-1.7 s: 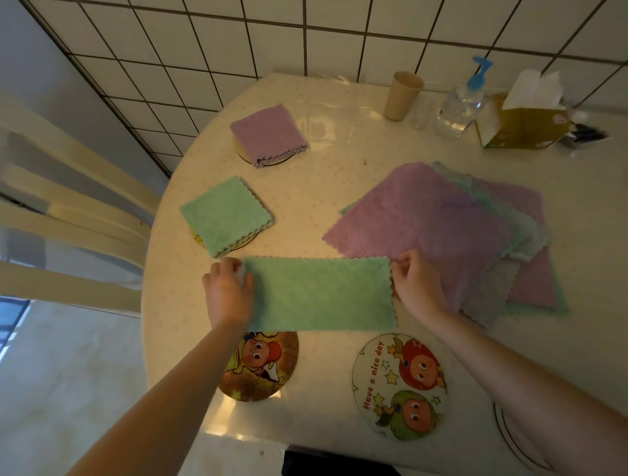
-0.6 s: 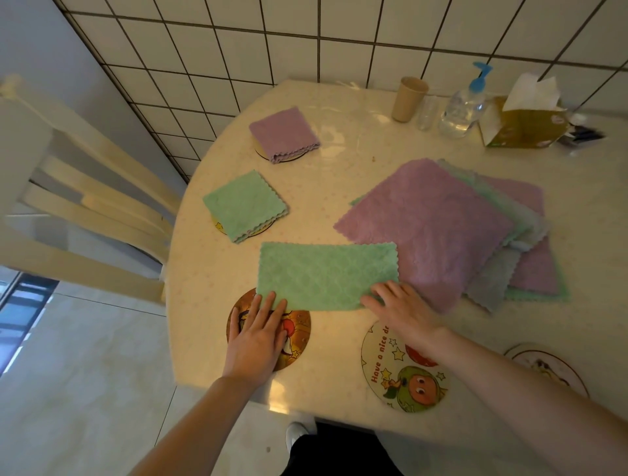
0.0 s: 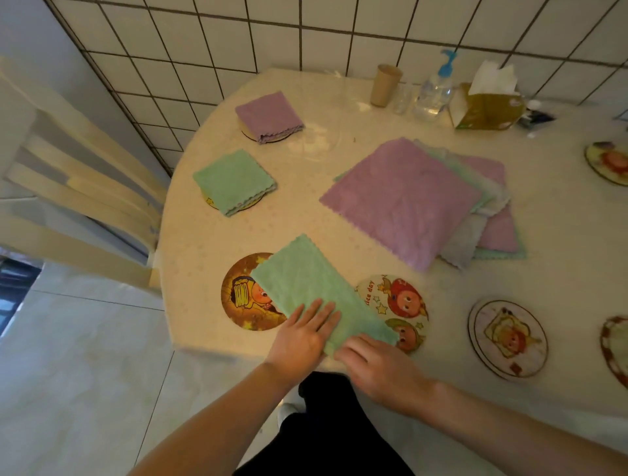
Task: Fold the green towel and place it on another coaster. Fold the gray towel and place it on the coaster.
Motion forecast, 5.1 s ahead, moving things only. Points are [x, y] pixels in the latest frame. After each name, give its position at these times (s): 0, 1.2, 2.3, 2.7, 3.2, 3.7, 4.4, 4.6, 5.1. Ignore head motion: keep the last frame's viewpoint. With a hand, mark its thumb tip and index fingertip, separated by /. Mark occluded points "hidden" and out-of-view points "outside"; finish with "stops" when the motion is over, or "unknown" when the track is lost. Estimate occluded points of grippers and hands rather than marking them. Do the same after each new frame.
green towel: [319, 294] [298, 283] [300, 284] [285, 277] [258, 292] [264, 287] [273, 293] stops
gray towel with purple reverse: [404, 199] [404, 199] [404, 199] [404, 199] [404, 199] [404, 199] [396, 203] [395, 201] [385, 173]
left hand: [321, 365]/[332, 322] [274, 290]/[278, 289] [289, 307]/[270, 300] [271, 302]/[258, 300] [240, 320]/[220, 307] [262, 300]/[259, 282] [386, 255]/[398, 234] [385, 252]/[396, 229] [363, 193]/[364, 187]
right hand: [350, 364]/[343, 362] [324, 275]/[334, 284] [309, 264]/[299, 247] [295, 254]/[291, 243] [278, 256]/[277, 240] [345, 281]/[344, 262] [432, 292]/[426, 273] [423, 270]/[429, 260] [458, 178]/[461, 149]

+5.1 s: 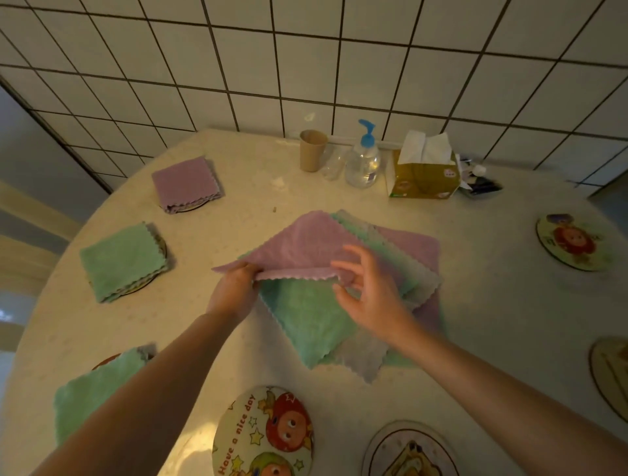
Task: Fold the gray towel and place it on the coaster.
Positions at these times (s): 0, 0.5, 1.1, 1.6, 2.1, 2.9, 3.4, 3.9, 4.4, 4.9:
gray towel with purple reverse: [299, 250] [305, 245] [287, 392] outside [286, 443] [288, 429] [288, 431] [297, 413] [285, 405] [284, 407]
left hand: [255, 282]/[261, 273] [227, 255]/[229, 254] [180, 456]/[184, 453] outside [207, 418]/[199, 419] [215, 388]/[205, 395] [229, 394]/[217, 400] [237, 406]/[249, 370] outside/[240, 428] outside/[261, 432]
right hand: [334, 285]/[340, 249] [378, 253]/[369, 245] outside outside [378, 445]/[374, 447] [371, 410]/[373, 421] [364, 413]/[369, 414] [370, 426]/[362, 402] outside outside

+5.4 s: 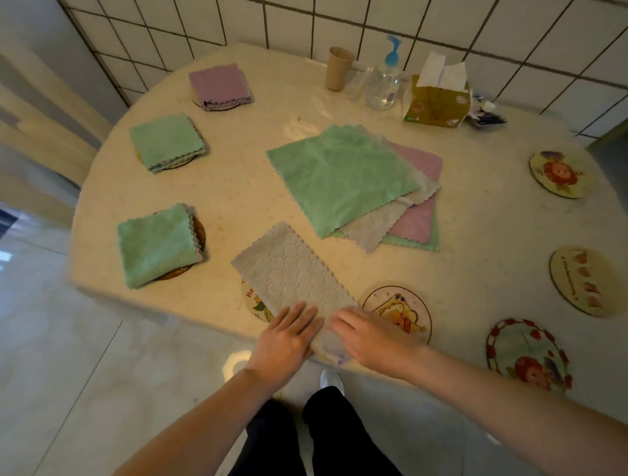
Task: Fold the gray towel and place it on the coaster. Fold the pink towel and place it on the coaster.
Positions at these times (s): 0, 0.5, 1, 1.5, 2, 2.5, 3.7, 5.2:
gray towel with purple reverse: [296, 287] [298, 290] [283, 265] [282, 269] [281, 270] [281, 270] [288, 292] [273, 286]
pink towel with green reverse: [341, 177] [341, 177] [341, 177] [341, 177] [341, 177] [341, 177] [341, 177] [336, 155]
left hand: [308, 365]/[315, 329] [313, 330]/[308, 310] [255, 261]/[264, 274] [252, 264]/[259, 277] [233, 249]/[228, 254] [246, 250]/[237, 260] [271, 270]/[280, 252] [319, 176]/[325, 178]
right hand: [353, 344]/[333, 329] [364, 291]/[315, 289] [296, 242]/[310, 250] [292, 243]/[302, 247] [308, 235]/[319, 246] [304, 256]/[314, 262] [370, 285]/[365, 280] [398, 182]/[388, 172]

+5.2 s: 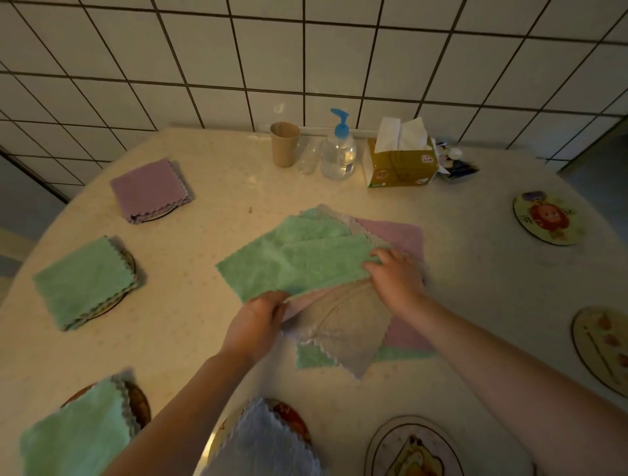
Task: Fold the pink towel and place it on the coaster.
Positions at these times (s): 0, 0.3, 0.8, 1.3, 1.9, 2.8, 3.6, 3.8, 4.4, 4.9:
pink towel with green reverse: [299, 257] [325, 244] [416, 382] outside [444, 473] [455, 467] [449, 471] [451, 471] outside outside
left hand: [282, 303]/[291, 300] [272, 266]/[282, 264] [377, 470]/[372, 447] outside [362, 448]/[356, 470] [372, 445]/[373, 421] outside outside outside outside
right hand: [379, 278]/[365, 264] [396, 235]/[384, 223] [525, 437]/[502, 411] outside [531, 437]/[522, 437] [534, 434]/[532, 418] outside outside outside outside

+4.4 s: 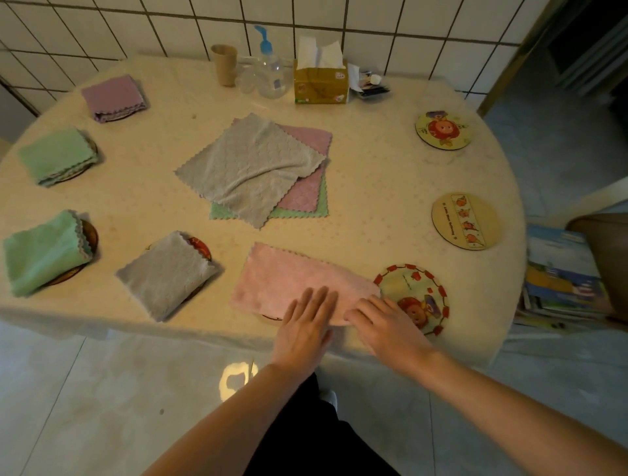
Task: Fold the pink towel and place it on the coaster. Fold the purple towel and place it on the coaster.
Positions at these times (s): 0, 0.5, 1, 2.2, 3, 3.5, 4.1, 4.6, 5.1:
pink towel with green reverse: [304, 286] [303, 334] [284, 335] [272, 308] [274, 302] [284, 290] stops
purple towel with gray reverse: [250, 168] [250, 168] [250, 168] [250, 168] [250, 168] [250, 168] [250, 168] [253, 167] [246, 152]
left hand: [330, 335]/[332, 299] [305, 383]/[329, 356] [269, 372]/[289, 348] [241, 309]/[244, 325] [239, 296]/[234, 292] [247, 280]/[242, 272] [218, 218]/[233, 205] [228, 214]/[240, 194] [224, 184]/[233, 178]
right hand: [362, 326]/[350, 321] [373, 340]/[335, 318] [340, 372]/[315, 342] [307, 292]/[316, 299] [293, 309]/[306, 306] [311, 293]/[324, 292] [294, 226]/[288, 221] [261, 247]/[262, 229] [241, 160]/[250, 168]

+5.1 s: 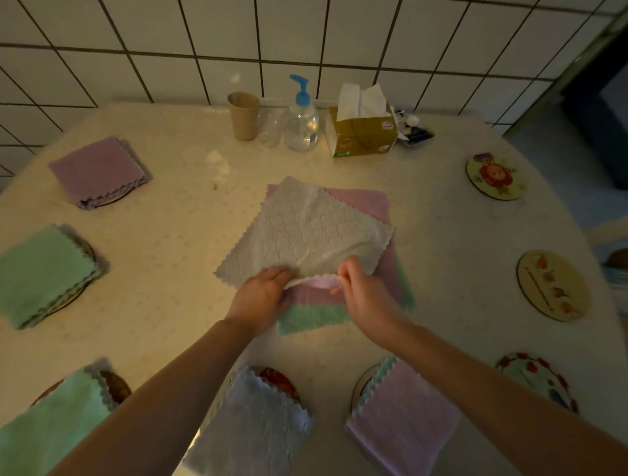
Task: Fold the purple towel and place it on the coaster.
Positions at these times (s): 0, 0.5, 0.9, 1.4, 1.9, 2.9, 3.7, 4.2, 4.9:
purple towel with gray reverse: [304, 238] [323, 216] [434, 172] [508, 319] [510, 343] [479, 320] [479, 320] [474, 279] [485, 276]
left hand: [292, 291]/[295, 274] [263, 233]/[276, 217] [393, 185]/[402, 167] [492, 385]/[489, 370] [489, 404]/[485, 408] [430, 311]/[425, 326] [432, 304]/[429, 300] [440, 249]/[442, 231] [463, 315]/[447, 285]
right hand: [337, 277]/[345, 284] [400, 227]/[390, 217] [568, 171]/[557, 162] outside/[607, 361] [610, 384]/[603, 382] [536, 278]/[533, 279] [527, 286]/[529, 279] [544, 259]/[541, 249] [561, 327]/[531, 309]

